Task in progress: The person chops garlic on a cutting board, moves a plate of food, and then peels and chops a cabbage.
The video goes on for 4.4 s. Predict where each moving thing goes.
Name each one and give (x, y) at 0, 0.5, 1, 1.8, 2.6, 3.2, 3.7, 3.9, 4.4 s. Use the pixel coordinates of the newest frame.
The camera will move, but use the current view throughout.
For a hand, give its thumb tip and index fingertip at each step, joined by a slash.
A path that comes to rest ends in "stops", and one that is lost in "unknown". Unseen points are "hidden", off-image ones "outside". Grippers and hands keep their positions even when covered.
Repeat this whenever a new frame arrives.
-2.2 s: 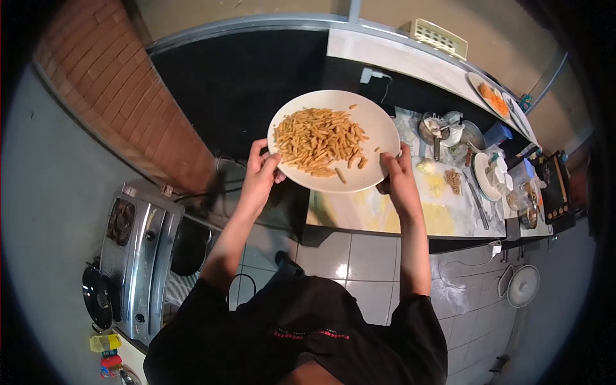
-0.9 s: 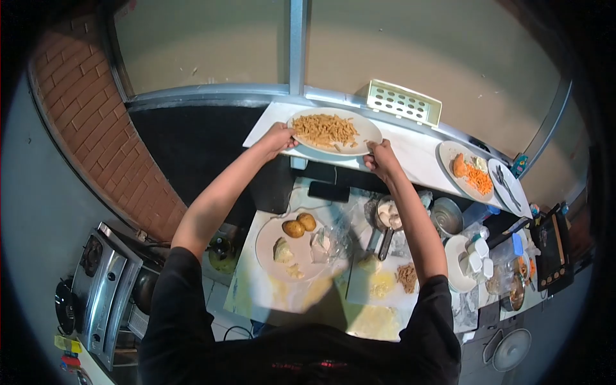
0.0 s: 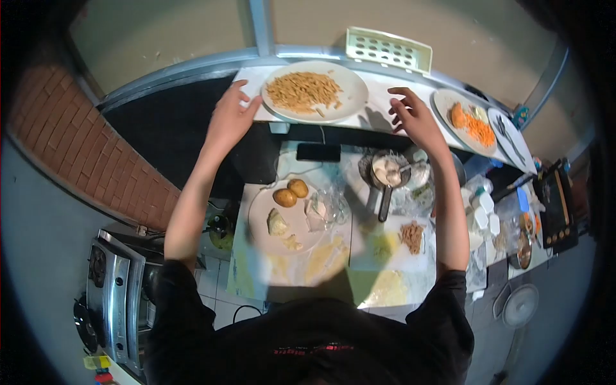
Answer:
left hand: (256, 95)/(245, 82) (324, 250)/(323, 247) (374, 263)/(375, 257) (376, 263)/(380, 248) (382, 264)/(382, 247) (383, 266)/(385, 242) (371, 244)/(369, 223) (378, 235)/(376, 216) (377, 246)/(374, 228)
right hand: (391, 101)/(389, 94) (434, 269)/(429, 267) (429, 288)/(427, 285) (441, 239)/(437, 225) (441, 235)/(439, 230) (403, 251)/(400, 247) (437, 258)/(436, 254) (457, 269)/(457, 265) (450, 271)/(455, 265)

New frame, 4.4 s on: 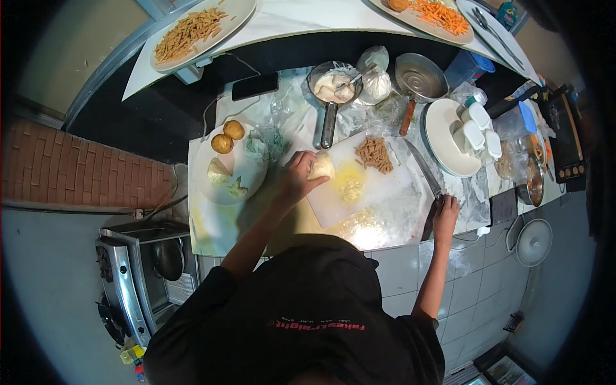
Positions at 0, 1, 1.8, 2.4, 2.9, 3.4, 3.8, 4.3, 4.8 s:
long kitchen knife: (429, 177) (366, 230) (383, 219) (384, 224) (386, 222) (430, 200) (440, 188) stops
left hand: (326, 180)/(318, 159) (327, 179)/(323, 155) (322, 179)/(320, 161) (352, 213)/(358, 198) (349, 187)/(349, 183) (347, 194)/(347, 186) (337, 204)/(332, 185) (331, 201)/(325, 180) (326, 198)/(320, 177)
right hand: (438, 204)/(444, 196) (393, 256)/(395, 249) (406, 246)/(410, 239) (403, 246)/(409, 239) (409, 250)/(412, 241) (433, 231)/(438, 229) (443, 211)/(447, 212) (422, 187)/(418, 173) (423, 185)/(420, 177)

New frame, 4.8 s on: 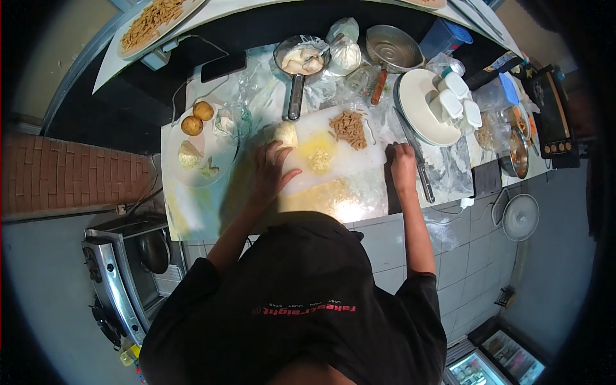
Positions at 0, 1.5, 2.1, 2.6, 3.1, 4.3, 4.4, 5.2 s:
pale cabbage chunk: (284, 136) (286, 135) (274, 146) (279, 149) (299, 148) (306, 177) (306, 177) (330, 183)
left hand: (297, 171)/(289, 149) (294, 148)/(281, 121) (285, 162)/(264, 134) (286, 163)/(269, 136) (296, 167)/(281, 137) (307, 174)/(295, 139) (309, 177)/(296, 137) (322, 198)/(321, 148)
right hand: (399, 154)/(395, 146) (428, 160)/(426, 148) (432, 171)/(427, 159) (429, 171)/(429, 165) (385, 230)/(385, 229) (320, 180)/(324, 169) (321, 180)/(323, 169) (340, 166)/(338, 157)

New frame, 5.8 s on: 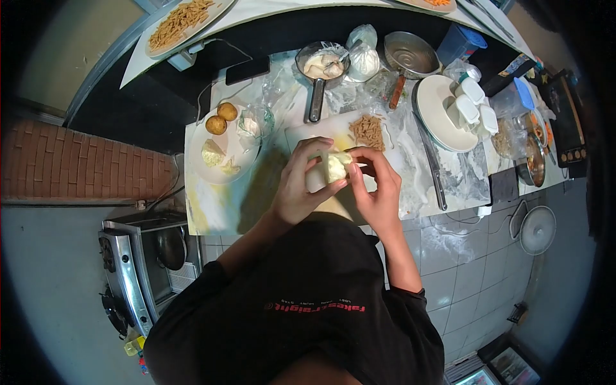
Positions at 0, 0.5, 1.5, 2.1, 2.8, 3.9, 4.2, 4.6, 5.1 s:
pale cabbage chunk: (336, 167) (335, 169) (339, 176) (338, 166) (335, 176) (335, 172) (348, 176) (384, 183) (413, 173)
left hand: (343, 183)/(330, 144) (343, 190)/(337, 161) (339, 193)/(340, 173) (339, 184)/(320, 136) (331, 179)/(327, 147) (331, 175)/(330, 147) (333, 176)/(334, 151) (233, 83)/(233, 65) (237, 87)/(236, 64)
right hand: (349, 165)/(351, 155) (349, 174)/(348, 163) (367, 172)/(358, 174) (352, 173)/(352, 154) (350, 173)/(348, 169) (350, 168)/(352, 159) (352, 176)/(353, 159) (393, 181)/(394, 170) (422, 171)/(421, 164)

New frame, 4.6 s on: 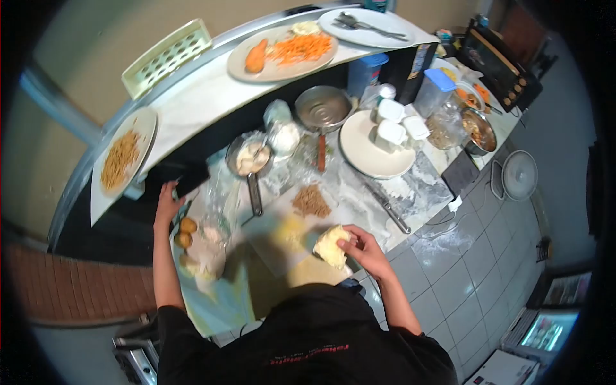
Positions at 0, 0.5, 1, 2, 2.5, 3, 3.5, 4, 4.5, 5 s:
pale cabbage chunk: (332, 246) (356, 226) (350, 225) (326, 229) (327, 236) (321, 241) (325, 238) (314, 234) (312, 243) (309, 243)
left hand: (183, 199)/(177, 183) (189, 197)/(181, 175) (187, 197)/(178, 176) (327, 232)/(323, 213) (330, 238)/(326, 222) (325, 242)/(322, 226) (326, 246)/(319, 225) (326, 242)/(309, 214) (320, 255)/(305, 223) (311, 256)/(304, 226)
right hand: (338, 243)/(337, 231) (363, 220)/(362, 212) (356, 220)/(355, 211) (333, 231)/(335, 215) (349, 235)/(341, 225) (343, 239)/(338, 235) (346, 238)/(342, 234) (334, 240)/(334, 234) (328, 254)/(324, 235) (327, 241)/(327, 229)

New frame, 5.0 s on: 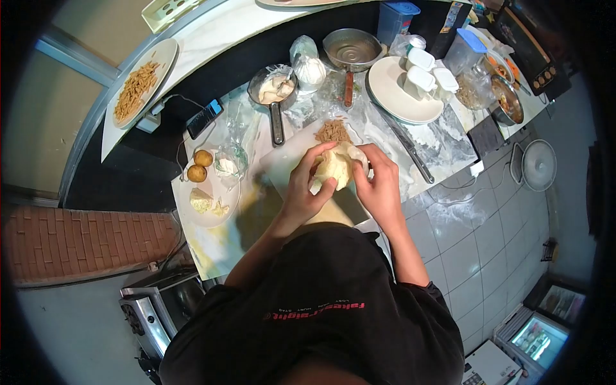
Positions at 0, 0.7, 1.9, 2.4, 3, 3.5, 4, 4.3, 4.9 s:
pale cabbage chunk: (334, 167) (328, 181) (268, 179) (284, 162) (282, 156) stops
cabbage leaf: (357, 156) (345, 158) (371, 161) (377, 160) (361, 168) (308, 194) (304, 182) (303, 177) (305, 184)
left hand: (337, 178)/(331, 145) (315, 181)/(326, 168) (274, 180)/(263, 169) (287, 169)/(277, 153) (290, 169)/(273, 154) (290, 193)/(279, 180) (286, 193)/(278, 183) (286, 193)/(278, 182) (281, 190)/(272, 180)
right hand: (355, 165)/(355, 151) (339, 164)/(341, 154) (362, 162)/(355, 168) (370, 160)/(364, 166) (359, 172)/(355, 168) (321, 194)/(319, 187) (308, 179)/(314, 177) (308, 177)/(313, 175) (308, 183)/(313, 178)

